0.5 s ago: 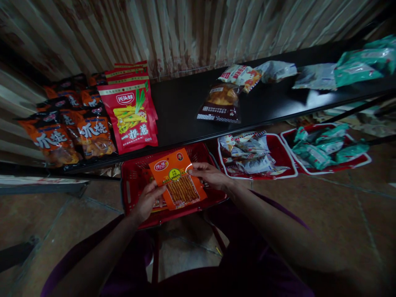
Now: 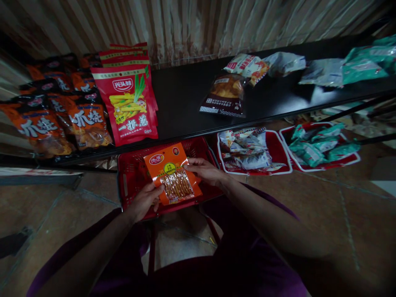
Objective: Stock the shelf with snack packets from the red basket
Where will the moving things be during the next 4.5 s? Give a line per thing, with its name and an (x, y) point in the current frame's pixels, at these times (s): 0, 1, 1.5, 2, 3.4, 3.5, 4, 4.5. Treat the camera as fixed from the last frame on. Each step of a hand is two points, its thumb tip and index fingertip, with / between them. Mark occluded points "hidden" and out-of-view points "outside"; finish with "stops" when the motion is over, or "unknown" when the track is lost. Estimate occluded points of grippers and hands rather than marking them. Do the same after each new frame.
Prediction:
left hand: (167, 186)/(167, 184) (164, 178)/(163, 180) (166, 187)/(165, 181) (164, 188)/(164, 181) (168, 183)/(169, 178) (161, 180)/(160, 176) (154, 172)/(152, 171) (154, 167)/(151, 168)
right hand: (183, 167)/(179, 167) (187, 190)/(175, 173) (188, 189)/(174, 174) (183, 183)/(176, 163) (179, 177)/(175, 174) (180, 176)/(177, 174) (178, 179)/(175, 177) (178, 181)/(176, 178)

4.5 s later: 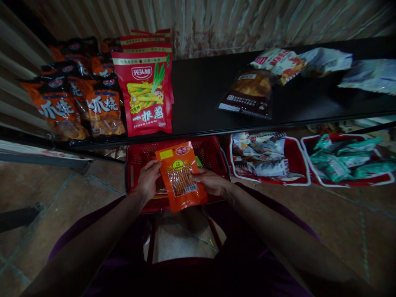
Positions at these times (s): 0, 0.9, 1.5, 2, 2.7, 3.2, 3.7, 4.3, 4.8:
orange snack stick packet: (181, 177) (180, 171) (177, 169) (173, 169) (175, 169) (176, 172) (171, 164) (174, 173) (179, 178)
left hand: (164, 162)/(160, 162) (168, 173)/(170, 170) (165, 171)/(167, 168) (158, 162)/(156, 159) (169, 171)/(165, 164) (167, 162)/(174, 162) (169, 164)/(177, 163) (169, 170)/(176, 168) (173, 173)/(179, 173)
right hand: (187, 179)/(185, 175) (191, 180)/(186, 169) (191, 181)/(183, 166) (193, 185)/(184, 167) (191, 183)/(183, 172) (185, 185)/(174, 174) (178, 197)/(170, 176) (190, 170)/(188, 165) (190, 179)/(188, 178)

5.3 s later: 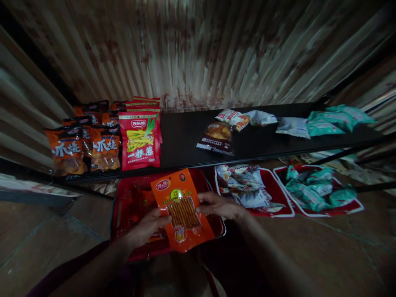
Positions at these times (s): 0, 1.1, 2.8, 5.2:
orange snack stick packet: (181, 211) (187, 122) (172, 114) (170, 118)
orange snack stick packet: hidden (179, 209) (179, 209) (153, 205)
left hand: (175, 219)/(179, 212) (179, 141)/(170, 131) (180, 134)/(172, 123) (159, 214)/(159, 214)
right hand: (196, 213)/(190, 210) (196, 127)/(195, 124) (181, 120)/(179, 118) (174, 211)/(175, 208)

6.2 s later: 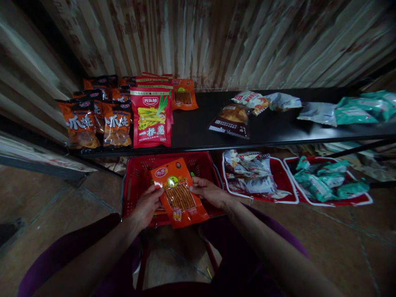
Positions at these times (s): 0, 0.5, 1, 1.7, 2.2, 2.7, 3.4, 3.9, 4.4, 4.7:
orange snack stick packet: (179, 194) (178, 190) (180, 191) (181, 191) (180, 190) (171, 182) (174, 180) (174, 183) (177, 189) (175, 192)
left hand: (165, 188)/(165, 186) (167, 183)/(166, 179) (170, 182)/(168, 180) (172, 191)/(173, 186) (171, 190)/(173, 186) (165, 186)/(165, 182) (173, 197)/(172, 189) (170, 193)/(165, 185) (158, 171)/(155, 170) (158, 172)/(154, 172)
right hand: (188, 189)/(184, 185) (188, 181)/(183, 182) (188, 180)/(185, 182) (188, 180)/(187, 182) (188, 179)/(185, 180) (187, 194)/(185, 185) (188, 191)/(187, 181) (189, 195)/(186, 184) (196, 192)/(190, 183) (196, 192)/(189, 184)

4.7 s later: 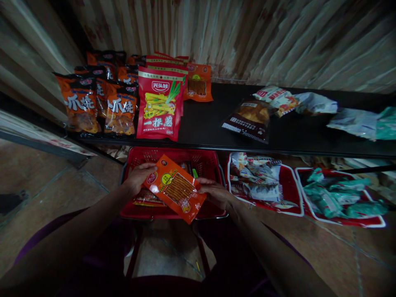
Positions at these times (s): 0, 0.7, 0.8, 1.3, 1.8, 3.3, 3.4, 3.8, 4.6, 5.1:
orange snack stick packet: (176, 189) (174, 184) (174, 183) (170, 175) (171, 177) (180, 191) (180, 191) (179, 187) (182, 186) (182, 183)
left hand: (160, 168)/(156, 166) (159, 169)/(154, 166) (160, 170)/(155, 168) (163, 171)/(167, 169) (164, 176)/(166, 169) (168, 178)/(175, 179) (168, 178)/(174, 178) (166, 175)/(173, 175) (171, 182)/(174, 178) (171, 179)/(176, 174)
right hand: (198, 193)/(192, 183) (190, 191)/(186, 182) (189, 190)/(185, 181) (183, 200)/(170, 191) (174, 212)/(163, 196) (194, 170)/(193, 172) (194, 171)/(193, 173) (193, 175)/(193, 176) (195, 175)/(196, 175) (195, 181)/(193, 175)

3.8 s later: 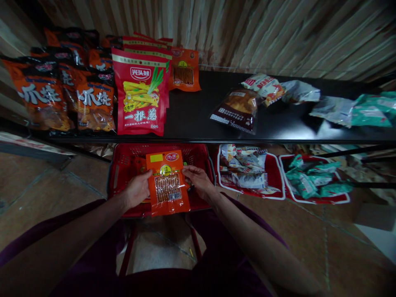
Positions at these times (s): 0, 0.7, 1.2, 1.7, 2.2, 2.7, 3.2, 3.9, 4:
orange snack stick packet: (168, 183) (171, 182) (171, 179) (172, 175) (174, 176) (178, 179) (174, 186) (206, 178) (207, 175)
left hand: (154, 172)/(161, 171) (159, 179)/(163, 174) (159, 176)/(164, 170) (163, 171)/(167, 167) (169, 171)/(171, 168) (170, 173)/(174, 171) (163, 182)/(164, 180) (173, 176)/(179, 175) (178, 176)/(182, 173)

